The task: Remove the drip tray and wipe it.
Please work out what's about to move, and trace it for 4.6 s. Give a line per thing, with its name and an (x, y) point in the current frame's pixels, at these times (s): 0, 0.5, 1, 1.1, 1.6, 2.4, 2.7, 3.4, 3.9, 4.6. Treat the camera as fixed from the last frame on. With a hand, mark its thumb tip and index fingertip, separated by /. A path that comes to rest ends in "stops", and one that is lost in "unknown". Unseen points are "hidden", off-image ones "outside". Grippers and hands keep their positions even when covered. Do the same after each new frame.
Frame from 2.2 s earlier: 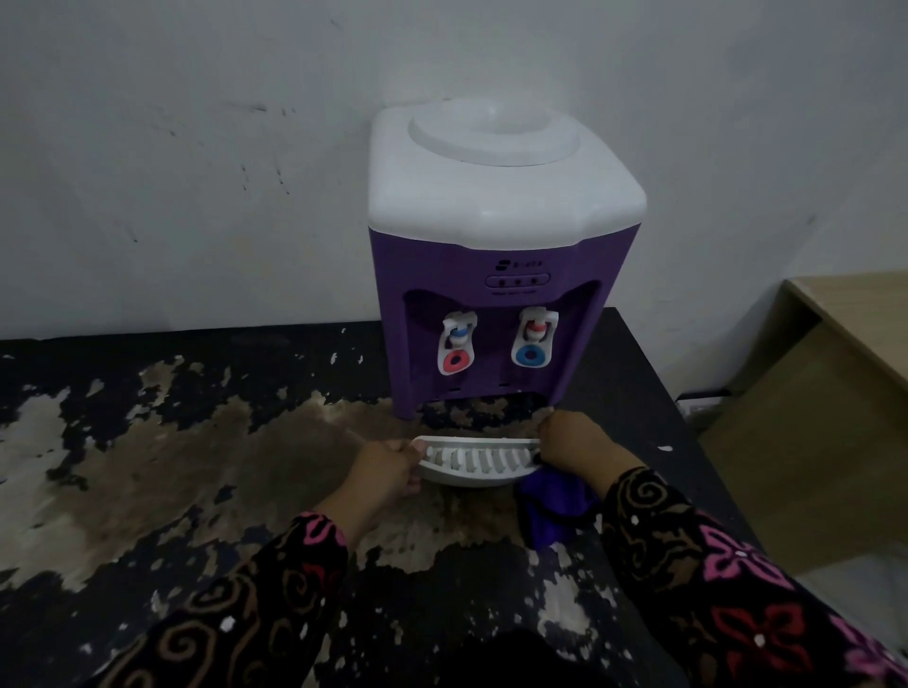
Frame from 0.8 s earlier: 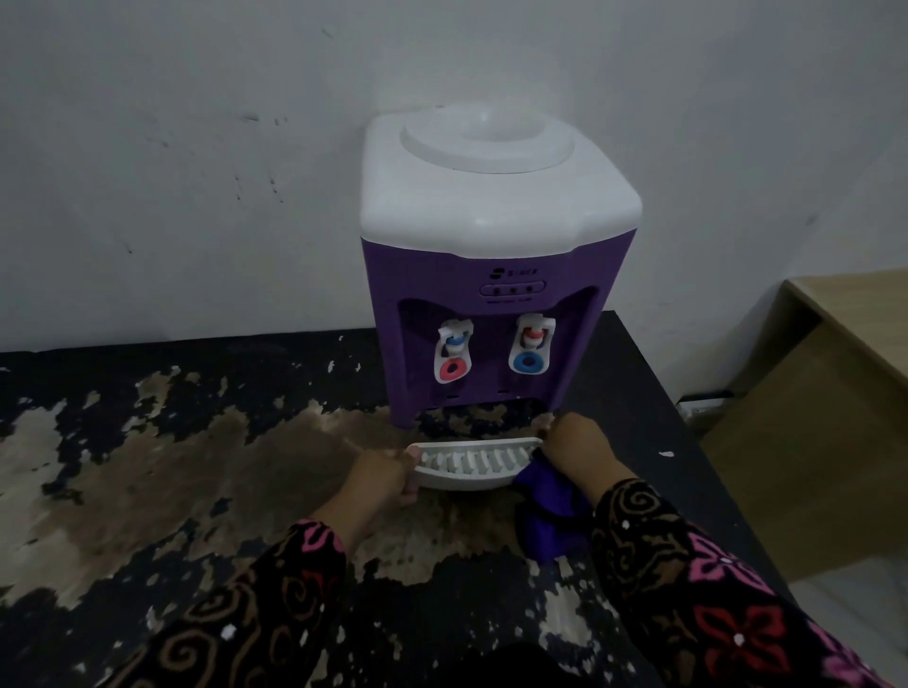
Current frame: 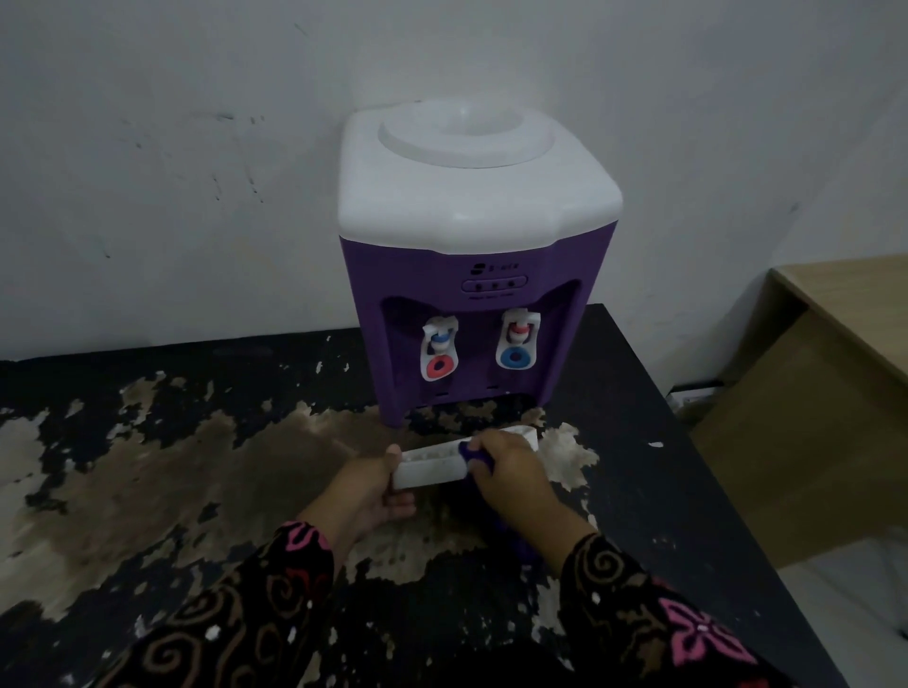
white slotted drip tray: (460, 458) (476, 451) (478, 444) (473, 447) (462, 459) (463, 460) (478, 451) (466, 453) (452, 450) (445, 451)
purple cloth: (499, 514) (467, 515) (433, 516) (414, 459) (502, 481) (495, 480) (447, 502) (507, 491) (507, 493) (498, 487)
left hand: (401, 447)/(402, 463) (414, 452)/(420, 459) (408, 446)/(418, 467) (411, 450)/(420, 469) (405, 457)/(406, 473) (409, 457)/(421, 435) (418, 464)/(421, 432) (407, 509)/(418, 495) (414, 478)/(411, 463) (395, 444)/(405, 450)
right hand: (477, 457)/(472, 447) (416, 458)/(408, 451) (427, 462)/(424, 470) (413, 469)/(412, 484) (535, 425)/(528, 415) (507, 417)/(499, 420) (430, 432)/(424, 430) (522, 431)/(515, 428) (524, 438)/(522, 431) (514, 430)/(510, 430)

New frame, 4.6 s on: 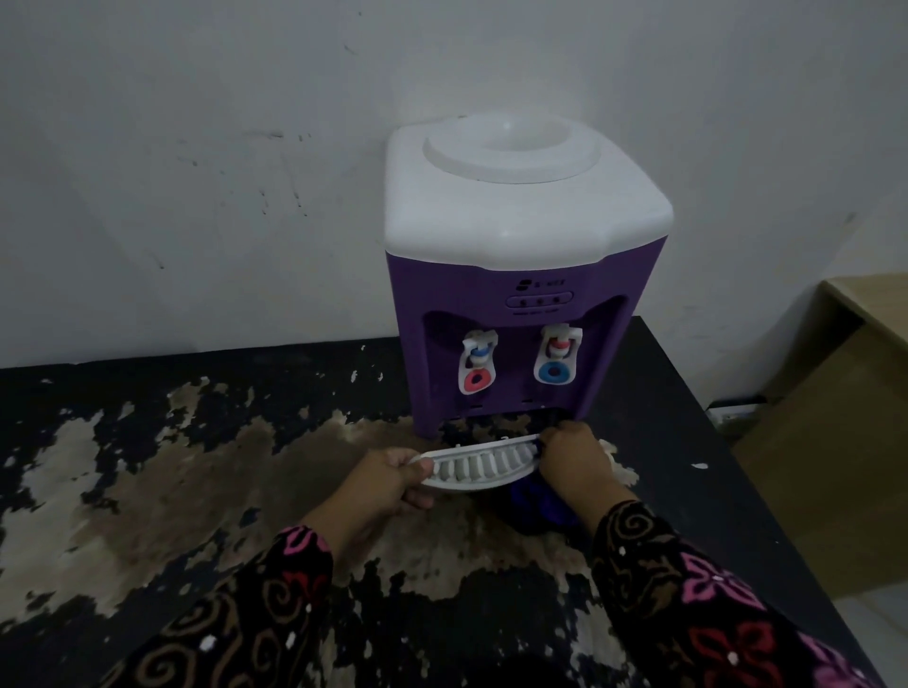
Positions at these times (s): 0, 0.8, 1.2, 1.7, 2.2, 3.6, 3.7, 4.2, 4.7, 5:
purple cloth: (533, 504) (535, 502) (538, 489) (539, 486) (523, 497) (515, 500) (502, 509) (471, 511) (477, 521) (471, 518)
right hand: (550, 446)/(546, 445) (545, 450)/(546, 449) (550, 437)/(550, 437) (554, 438)/(551, 443) (535, 432)/(524, 426) (510, 441)/(499, 438) (481, 443)/(472, 439) (466, 445)/(457, 441) (468, 454)/(468, 458) (454, 443)/(454, 442)

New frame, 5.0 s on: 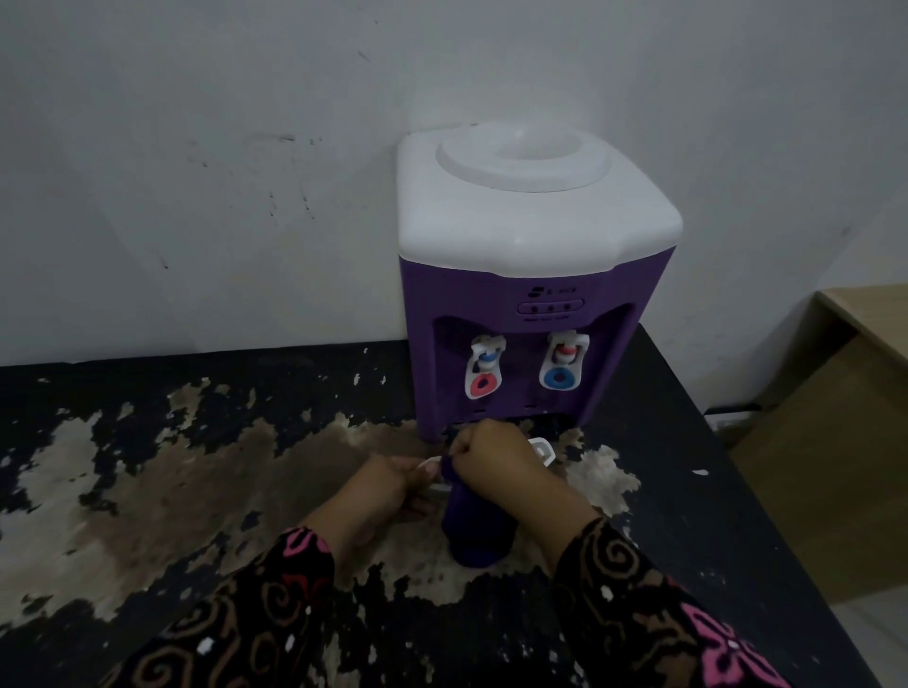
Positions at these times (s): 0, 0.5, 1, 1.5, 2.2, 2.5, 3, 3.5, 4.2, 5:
white slotted drip tray: (487, 467) (490, 469) (483, 473) (483, 473) (484, 467) (480, 470) (483, 467) (481, 479) (482, 485) (496, 476)
purple cloth: (478, 523) (472, 544) (509, 533) (516, 530) (502, 531) (500, 540) (497, 539) (505, 536) (521, 530) (492, 526)
right hand: (462, 448)/(461, 447) (454, 470)/(463, 474) (508, 470)/(505, 469) (511, 471)/(515, 472) (492, 468)/(500, 460) (487, 473)/(489, 477) (485, 473)/(486, 478) (484, 473)/(491, 471) (503, 473)/(495, 471) (481, 480)/(478, 478)

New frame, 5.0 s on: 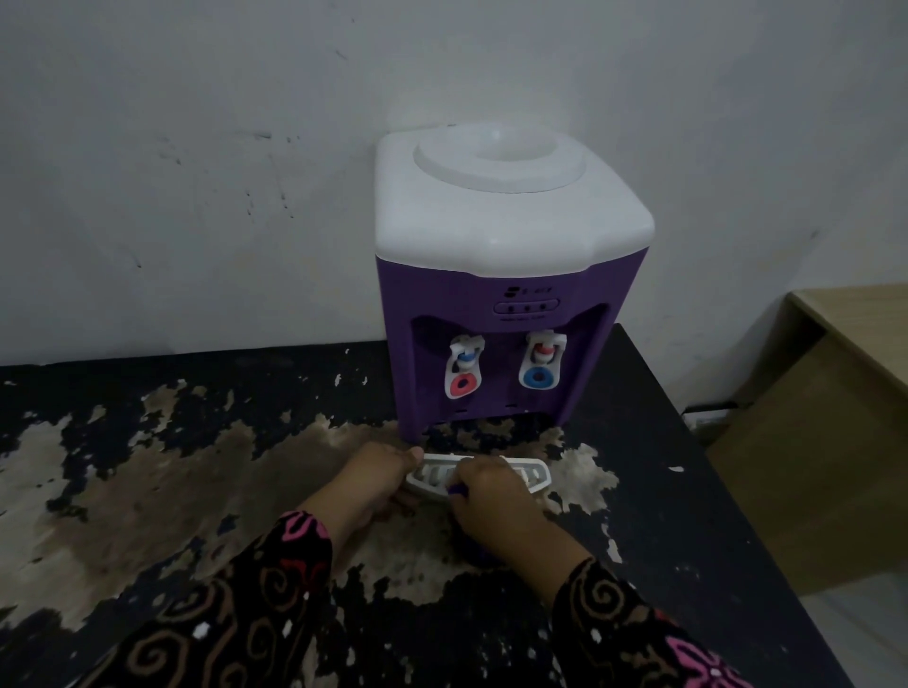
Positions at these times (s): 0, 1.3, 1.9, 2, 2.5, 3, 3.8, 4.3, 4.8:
white slotted drip tray: (475, 475) (494, 478) (485, 483) (494, 475) (481, 482) (471, 479) (467, 484) stops
purple cloth: (471, 525) (540, 528) (519, 520) (478, 515) (524, 500) (477, 484) (495, 499) (514, 513) (513, 511)
left hand: (419, 446)/(421, 465) (432, 504)/(440, 479) (456, 489)/(454, 478) (453, 487)/(453, 476) (440, 483)/(443, 479) (421, 475)/(434, 483) (410, 478)/(426, 493) (414, 463)/(426, 471) (417, 469)/(426, 476)
right hand: (460, 479)/(458, 477) (547, 478)/(556, 479) (509, 452)/(506, 444) (473, 465)/(464, 456) (541, 443)/(534, 437) (492, 460)/(477, 438) (508, 451)/(497, 433) (522, 454)/(509, 450) (530, 465)/(522, 452)

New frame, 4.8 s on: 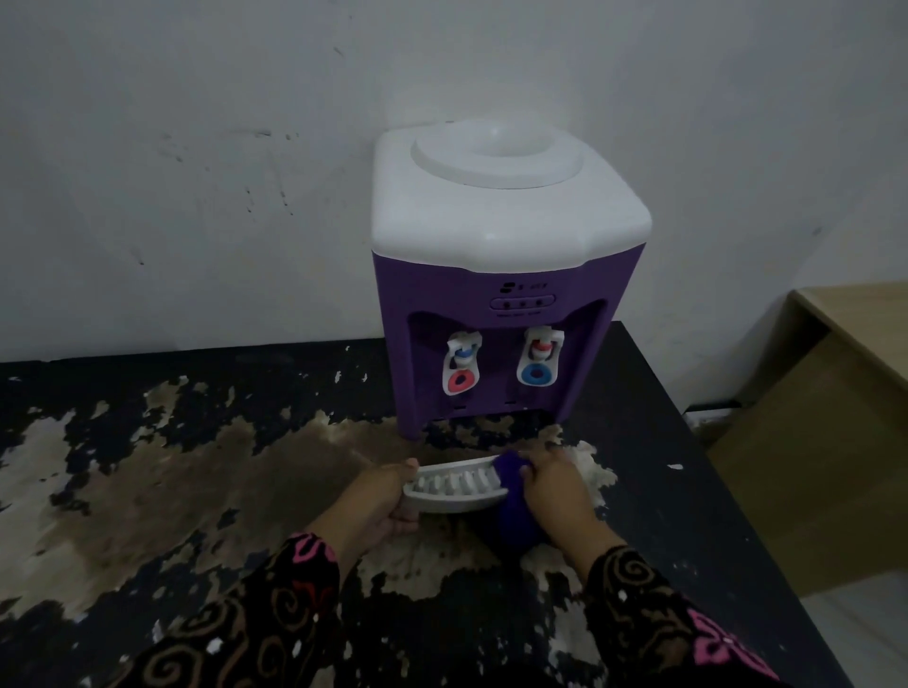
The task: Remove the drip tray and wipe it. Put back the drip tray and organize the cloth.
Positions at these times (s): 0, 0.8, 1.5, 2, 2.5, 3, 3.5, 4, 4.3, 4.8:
white slotted drip tray: (467, 484) (481, 461) (488, 421) (491, 423) stops
purple cloth: (511, 508) (522, 535) (522, 535) (522, 535) (528, 537) (472, 491) (390, 516) (316, 504) (271, 479) (242, 376)
left hand: (415, 465)/(424, 471) (420, 453)/(415, 455) (431, 421)/(422, 426) (441, 431)/(442, 433) (514, 511)/(511, 483) (432, 478)/(443, 473) (333, 485)/(360, 449) (231, 502)/(254, 412) (186, 461)/(193, 414) (176, 358)/(192, 353)
right hand: (529, 461)/(521, 448) (548, 454)/(545, 450) (563, 407)/(560, 406) (545, 438)/(549, 447) (534, 495)/(539, 491) (483, 407)/(481, 405) (416, 398)/(407, 403) (355, 491)/(366, 409) (328, 460)/(295, 422) (280, 340)/(266, 340)

